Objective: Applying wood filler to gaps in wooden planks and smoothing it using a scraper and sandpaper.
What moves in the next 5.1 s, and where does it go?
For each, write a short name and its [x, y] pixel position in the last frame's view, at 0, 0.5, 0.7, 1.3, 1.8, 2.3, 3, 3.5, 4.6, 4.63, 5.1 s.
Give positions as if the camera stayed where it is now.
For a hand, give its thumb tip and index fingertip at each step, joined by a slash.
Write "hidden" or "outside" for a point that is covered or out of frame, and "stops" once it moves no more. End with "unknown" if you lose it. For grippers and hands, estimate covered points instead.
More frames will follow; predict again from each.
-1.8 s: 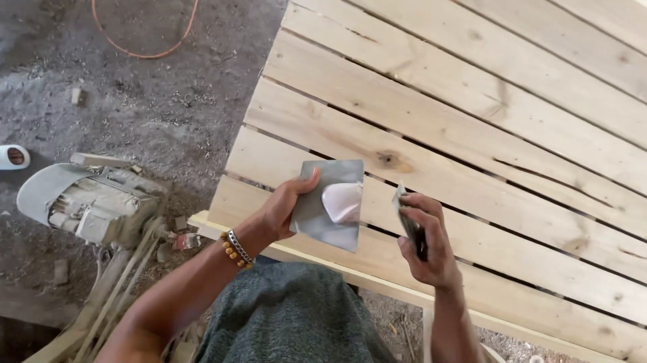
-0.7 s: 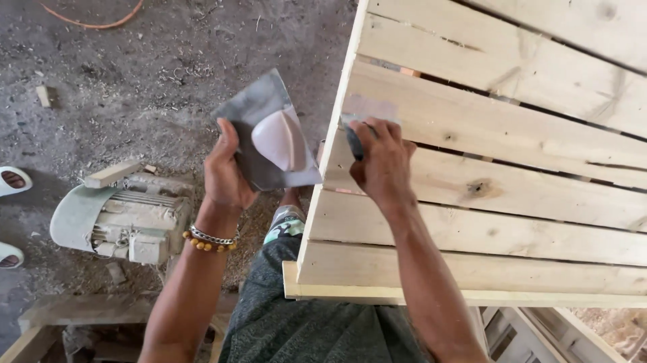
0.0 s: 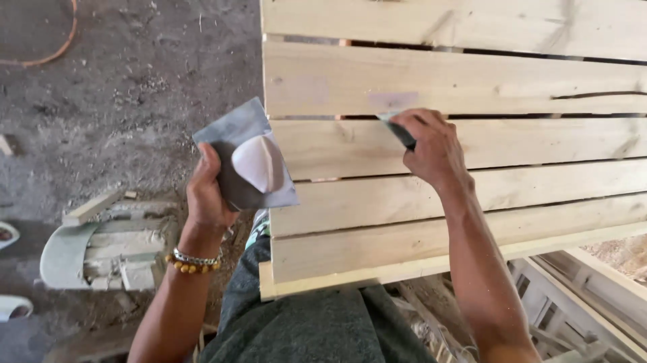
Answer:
large metal plate with pink filler: [248, 156] [317, 148] [342, 149] [468, 161] [433, 169] [318, 163] [300, 157] [255, 179] [267, 231] [263, 232] [260, 234]
small dark-handled scraper: [402, 127] [407, 120] [464, 93] [516, 182] [482, 196] [471, 151] [478, 156] [346, 161] [315, 243] [320, 233] [291, 250]
left hand: [195, 145]/[231, 134] [277, 133]/[301, 126] [306, 138]/[324, 131] [450, 147]/[462, 144] [418, 152]/[418, 145] [287, 146]/[302, 131] [264, 137]/[285, 128] [213, 168]/[241, 153] [227, 213]/[246, 199] [223, 214]/[245, 203] [229, 209]/[247, 204]
right hand: [413, 145]/[394, 116] [414, 146]/[399, 113] [460, 129]/[450, 95] [501, 188]/[518, 179] [482, 218]/[473, 204] [478, 169]/[470, 142] [489, 174]/[476, 146] [351, 191]/[336, 155] [319, 240]/[296, 235] [331, 229]/[306, 219] [304, 269]/[277, 253]

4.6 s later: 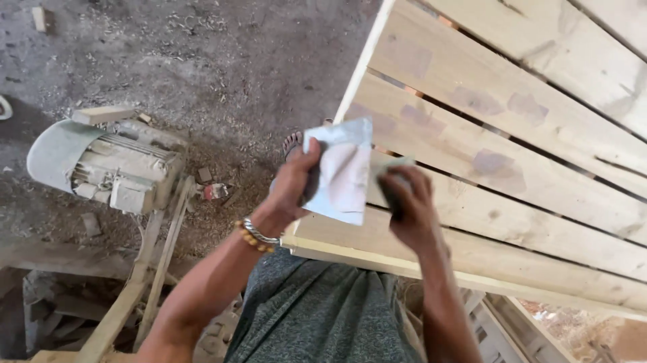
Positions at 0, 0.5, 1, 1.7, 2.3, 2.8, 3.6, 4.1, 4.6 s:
large metal plate with pink filler: [337, 169] [322, 175] [282, 131] [333, 168] [369, 181] [376, 206] [381, 254] [241, 203] [260, 206]
small dark-handled scraper: [392, 190] [357, 197] [344, 197] [484, 210] [475, 228] [457, 234] [403, 281] [320, 244] [377, 247]
left hand: [312, 136]/[327, 137] [309, 138]/[317, 144] [243, 110]/[266, 111] [318, 147]/[328, 140] [358, 163]/[364, 158] [366, 185]/[375, 178] [375, 240]/[380, 237] [198, 190]/[222, 182] [228, 193]/[251, 183]
right hand: [398, 192]/[390, 169] [357, 221]/[350, 191] [330, 220]/[330, 185] [470, 225]/[481, 202] [464, 247]/[469, 223] [450, 250]/[450, 225] [409, 311]/[389, 291] [309, 266]/[308, 236] [373, 266]/[368, 240]

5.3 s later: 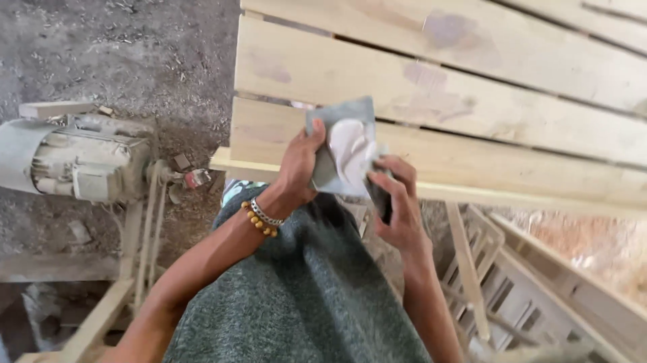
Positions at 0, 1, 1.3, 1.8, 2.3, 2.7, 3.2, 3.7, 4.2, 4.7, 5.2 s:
large metal plate with pink filler: [342, 146] [356, 117] [355, 105] [388, 106] [482, 130] [482, 100] [451, 40] [477, 70] [549, 93] [508, 34] [495, 54]
small dark-handled scraper: [379, 187] [422, 162] [484, 126] [467, 112] [519, 154] [509, 146] [507, 96] [543, 116] [566, 125] [558, 104] [547, 124]
left hand: [314, 118]/[339, 125] [333, 91]/[340, 94] [330, 80]/[341, 77] [367, 88]/[371, 87] [465, 103]/[479, 105] [475, 77]/[465, 89] [443, 5]/[439, 14] [469, 38]/[465, 50] [555, 68]/[537, 84] [501, 7]/[487, 12] [488, 26]/[463, 33]
right hand: [379, 196]/[375, 176] [424, 185]/[415, 155] [488, 144]/[474, 114] [473, 135]/[455, 109] [505, 167]/[520, 147] [509, 180]/[500, 146] [506, 120]/[502, 91] [534, 135]/[538, 98] [559, 162]/[564, 127] [540, 134]/[555, 91] [537, 152]/[542, 114]

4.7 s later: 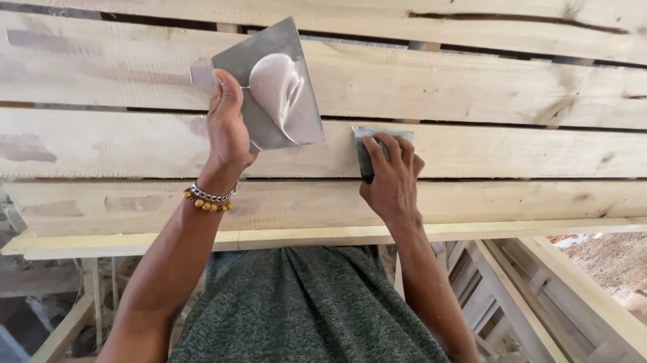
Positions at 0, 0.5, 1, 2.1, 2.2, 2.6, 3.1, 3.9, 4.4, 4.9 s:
large metal plate with pink filler: [270, 89] [287, 102] [272, 119] [284, 147] [297, 148] [295, 161] [341, 162] [359, 56] [303, 35] [273, 26]
small dark-handled scraper: [380, 150] [375, 172] [359, 184] [414, 175] [406, 157] [391, 188] [420, 195] [452, 136] [426, 102] [407, 68]
left hand: [216, 75]/[247, 61] [237, 85]/[254, 78] [226, 101]/[254, 91] [243, 134]/[268, 120] [258, 139]/[280, 125] [256, 151]/[279, 138] [309, 145]/[331, 137] [323, 44]/[336, 50] [242, 21]/[263, 13] [212, 8]/outside
right hand: [370, 183]/[366, 139] [370, 203]/[362, 164] [363, 212]/[351, 179] [419, 198]/[410, 167] [408, 191]/[402, 156] [390, 215]/[379, 187] [426, 217]/[411, 191] [446, 168]/[434, 131] [430, 136]/[425, 95] [394, 111]/[392, 56]

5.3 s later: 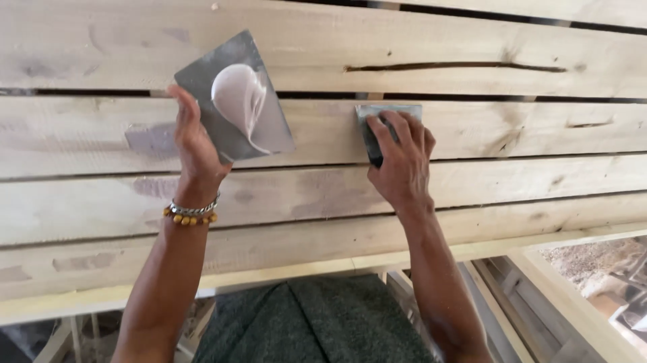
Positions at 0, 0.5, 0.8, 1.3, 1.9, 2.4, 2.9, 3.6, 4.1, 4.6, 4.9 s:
large metal plate with pink filler: [235, 99] [249, 102] [256, 111] [287, 156] [352, 258] [269, 280] [417, 245] [467, 138] [391, 132] [351, 133] [368, 125]
small dark-handled scraper: [386, 129] [425, 133] [460, 145] [377, 191] [389, 279] [377, 262] [480, 276] [548, 148] [532, 151] [492, 139] [524, 133]
left hand: [174, 100]/[195, 78] [189, 101]/[198, 77] [198, 98]/[211, 76] [239, 143]/[274, 123] [330, 246]/[343, 228] [227, 322]/[229, 270] [379, 243]/[402, 219] [450, 129]/[444, 105] [363, 148]/[361, 112] [318, 145]/[321, 115] [338, 131]/[335, 106]
right hand: [377, 165]/[370, 124] [411, 164]/[408, 126] [466, 162]/[457, 131] [390, 208]/[363, 176] [399, 304]/[371, 296] [391, 275]/[362, 269] [474, 275]/[477, 279] [534, 167]/[542, 138] [526, 178]/[522, 147] [480, 167]/[484, 130] [515, 162]/[515, 130]

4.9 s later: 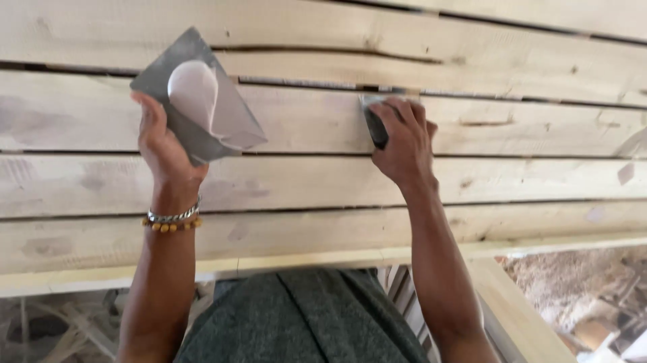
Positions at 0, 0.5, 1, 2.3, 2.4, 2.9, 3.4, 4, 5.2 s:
large metal plate with pink filler: [197, 99] [214, 116] [246, 121] [377, 174] [386, 183] [356, 172] [313, 168] [250, 178] [189, 219]
small dark-handled scraper: [386, 117] [353, 159] [400, 145] [420, 225] [422, 224] [427, 230] [409, 205] [387, 251] [327, 268]
left hand: [131, 97]/[158, 76] [152, 111]/[184, 89] [190, 112]/[218, 95] [349, 151]/[370, 152] [358, 158]/[382, 159] [334, 157]/[332, 167] [268, 169]/[293, 141] [200, 190]/[223, 157] [135, 236]/[162, 201]
right hand: [384, 150]/[373, 113] [354, 184]/[339, 148] [395, 175]/[383, 143] [419, 235]/[411, 212] [417, 231]/[416, 215] [422, 253]/[406, 229] [409, 225]/[401, 196] [393, 274]/[385, 244] [339, 287]/[323, 256]

